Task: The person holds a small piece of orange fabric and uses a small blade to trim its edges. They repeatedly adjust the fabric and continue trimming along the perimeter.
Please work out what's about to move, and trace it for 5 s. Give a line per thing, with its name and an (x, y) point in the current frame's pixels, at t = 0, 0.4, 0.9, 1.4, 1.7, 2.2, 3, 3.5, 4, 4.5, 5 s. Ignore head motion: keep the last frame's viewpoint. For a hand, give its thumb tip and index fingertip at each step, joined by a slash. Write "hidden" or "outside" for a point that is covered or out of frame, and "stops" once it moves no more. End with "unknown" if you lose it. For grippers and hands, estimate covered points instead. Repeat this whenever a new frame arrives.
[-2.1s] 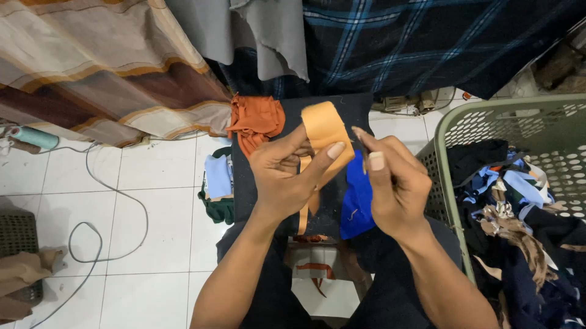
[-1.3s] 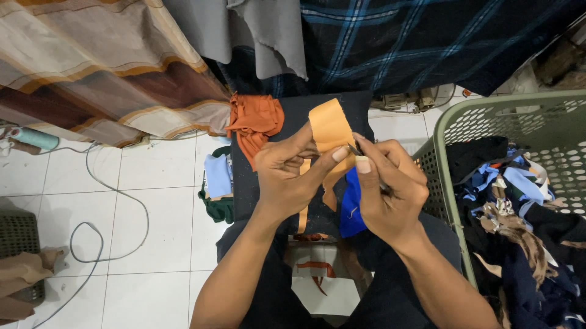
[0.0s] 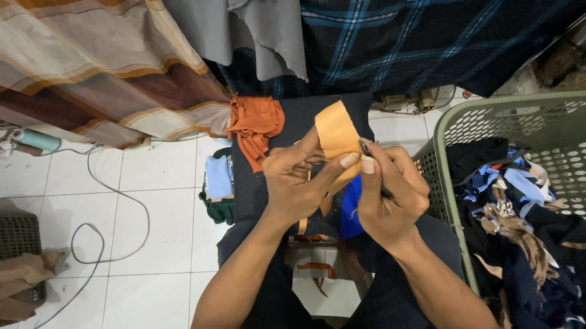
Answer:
light orange fabric piece: (338, 140) (340, 141) (344, 143) (347, 146) (347, 146) (349, 147) (349, 153) (340, 164) (334, 160) (334, 154) (346, 155)
small black thread snips: (365, 150) (366, 150) (368, 150) (370, 151) (371, 152) (373, 153) (391, 153) (386, 169) (365, 153) (356, 156) (364, 155)
left hand: (370, 156)/(350, 138) (371, 158)/(349, 139) (360, 164)/(343, 121) (365, 168)/(348, 128) (368, 168)/(349, 129) (363, 168)/(348, 129) (365, 169)/(353, 131) (344, 150)/(339, 139) (329, 145)/(325, 135) (330, 142)/(322, 131) (343, 149)/(336, 140)
right hand: (372, 157)/(365, 140) (373, 155)/(364, 139) (374, 152)/(365, 136) (376, 156)/(367, 142) (375, 157)/(368, 143) (376, 155)/(367, 146) (378, 152)/(367, 163) (347, 157)/(354, 165) (382, 146)/(350, 158) (365, 153)/(357, 197) (375, 150)/(360, 194)

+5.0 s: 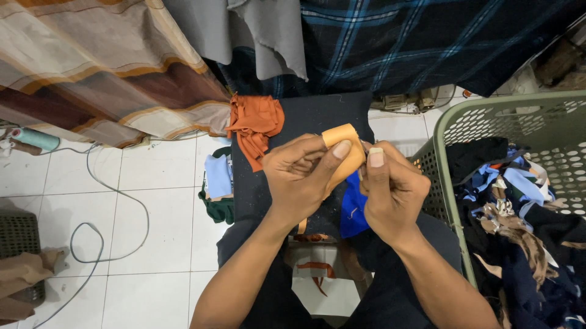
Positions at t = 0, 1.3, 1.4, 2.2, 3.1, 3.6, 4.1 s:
small black thread snips: (365, 154) (368, 150) (369, 150) (368, 150) (367, 150) (368, 149) (374, 146)

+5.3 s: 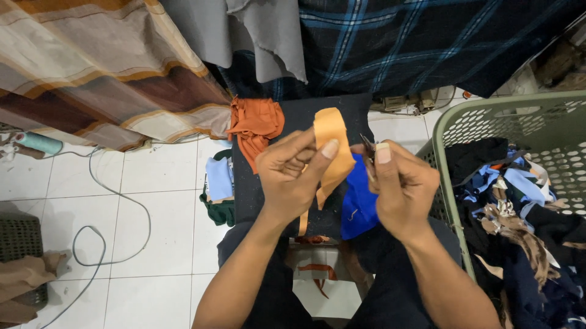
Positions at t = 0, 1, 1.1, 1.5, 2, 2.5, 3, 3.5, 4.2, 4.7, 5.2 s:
light orange fabric piece: (334, 154) (341, 162) (340, 167) (345, 163) (344, 160) (344, 161) (349, 165) (349, 166) (347, 165) (352, 169) (353, 170)
small black thread snips: (370, 149) (382, 145) (383, 145) (387, 137) (389, 146) (379, 156) (375, 157) (373, 158) (372, 158) (369, 159) (367, 161)
left hand: (326, 135)/(334, 128) (342, 172)/(342, 128) (344, 169)/(350, 135) (347, 166)/(327, 132) (347, 169)/(354, 130) (348, 172)/(356, 131) (352, 176)/(364, 136) (352, 178)/(363, 138) (351, 177)/(362, 135) (354, 181)/(364, 140) (355, 184)/(366, 143)
right hand: (380, 144)/(370, 192) (355, 146)/(362, 154) (351, 142)/(358, 153) (360, 137)/(365, 153) (392, 122)/(397, 176) (378, 145)/(397, 184) (371, 148)/(392, 184) (372, 151)/(386, 187) (371, 151)/(381, 183) (370, 152)/(389, 187) (370, 152)/(381, 186)

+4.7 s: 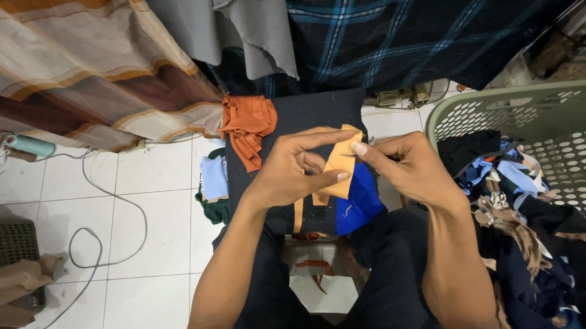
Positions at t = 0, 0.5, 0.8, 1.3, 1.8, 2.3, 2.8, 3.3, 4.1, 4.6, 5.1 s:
light orange fabric piece: (340, 165) (341, 167) (341, 167) (340, 168) (340, 169) (340, 171) (340, 171) (333, 177) (307, 170) (317, 172) (291, 160)
small black thread snips: (358, 155) (356, 157) (356, 156) (355, 156) (354, 156) (351, 156) (351, 156) (376, 152) (380, 186) (368, 154) (356, 151)
small light orange fabric offcut: hidden hidden hidden hidden hidden hidden hidden (345, 137) (314, 227) (293, 288) (293, 288)
left hand: (343, 178)/(352, 136) (343, 181)/(354, 139) (342, 180)/(353, 140) (339, 177)/(347, 139) (341, 179)/(352, 136) (343, 181)/(353, 138) (342, 182)/(352, 140) (337, 178)/(347, 132) (310, 163)/(307, 102) (319, 187)/(323, 117) (305, 162)/(303, 153)
right hand: (358, 148)/(378, 183) (359, 148)/(370, 182) (360, 150)/(361, 175) (360, 148)/(358, 174) (355, 148)/(371, 181) (350, 150)/(366, 183) (350, 149)/(368, 183) (377, 141)/(379, 169) (357, 208)/(346, 199) (334, 147)/(341, 151) (327, 156)/(331, 149)

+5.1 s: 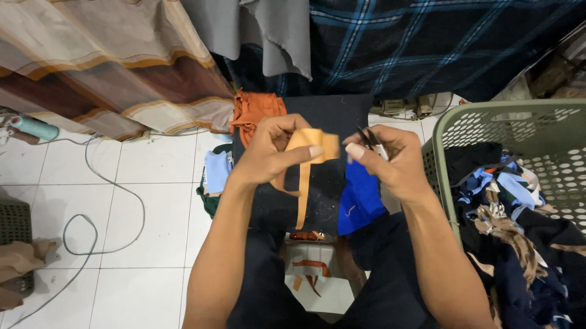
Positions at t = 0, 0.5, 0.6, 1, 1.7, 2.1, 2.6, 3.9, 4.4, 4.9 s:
light orange fabric piece: (309, 148) (310, 169) (315, 166) (330, 154) (337, 119) (320, 113) (322, 117) (329, 121) stops
small black thread snips: (373, 143) (358, 155) (361, 148) (390, 121) (389, 145) (368, 140) (365, 141) (368, 140) stops
left hand: (323, 151)/(321, 143) (316, 169)/(318, 162) (324, 157)/(323, 139) (339, 130)/(340, 173) (348, 132)/(336, 104) (338, 137)/(310, 96) (341, 145)/(317, 107) (349, 154)/(325, 116) (351, 153)/(325, 117) (353, 151)/(326, 114)
right hand: (344, 147)/(348, 141) (326, 182)/(332, 165) (326, 166)/(334, 156) (352, 126)/(357, 119) (356, 136)/(364, 123) (374, 143)/(365, 121) (369, 144)/(361, 126) (374, 147)/(376, 128) (374, 147)/(376, 127) (375, 142)/(372, 127)

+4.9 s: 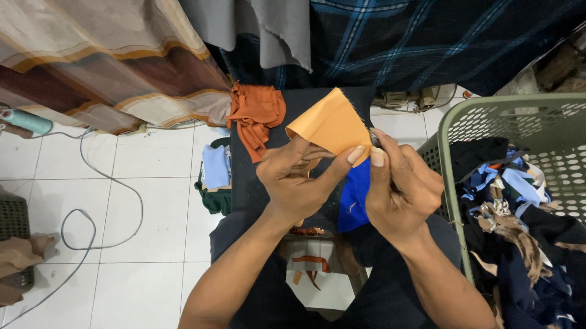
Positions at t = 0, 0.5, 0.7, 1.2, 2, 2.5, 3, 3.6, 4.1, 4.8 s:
light orange fabric piece: (333, 124) (332, 124) (337, 128) (341, 130) (344, 133) (348, 136) (350, 135) (351, 135) (350, 134) (355, 139)
small black thread snips: (375, 141) (376, 141) (378, 140) (380, 140) (382, 141) (384, 142) (386, 143) stops
left hand: (357, 155)/(327, 115) (350, 153)/(338, 121) (357, 165)/(331, 124) (358, 167)/(338, 129) (357, 167)/(341, 132) (360, 167)/(347, 134) (361, 170)/(349, 135) (362, 171)/(350, 136) (360, 170)/(350, 139) (364, 171)/(360, 155)
right hand: (380, 145)/(377, 129) (383, 147)/(380, 127) (384, 148)/(383, 127) (385, 149)/(382, 129) (388, 148)/(383, 126) (388, 149)/(384, 129) (389, 149)/(387, 127) (390, 151)/(387, 130) (395, 149)/(393, 127) (392, 147)/(392, 127)

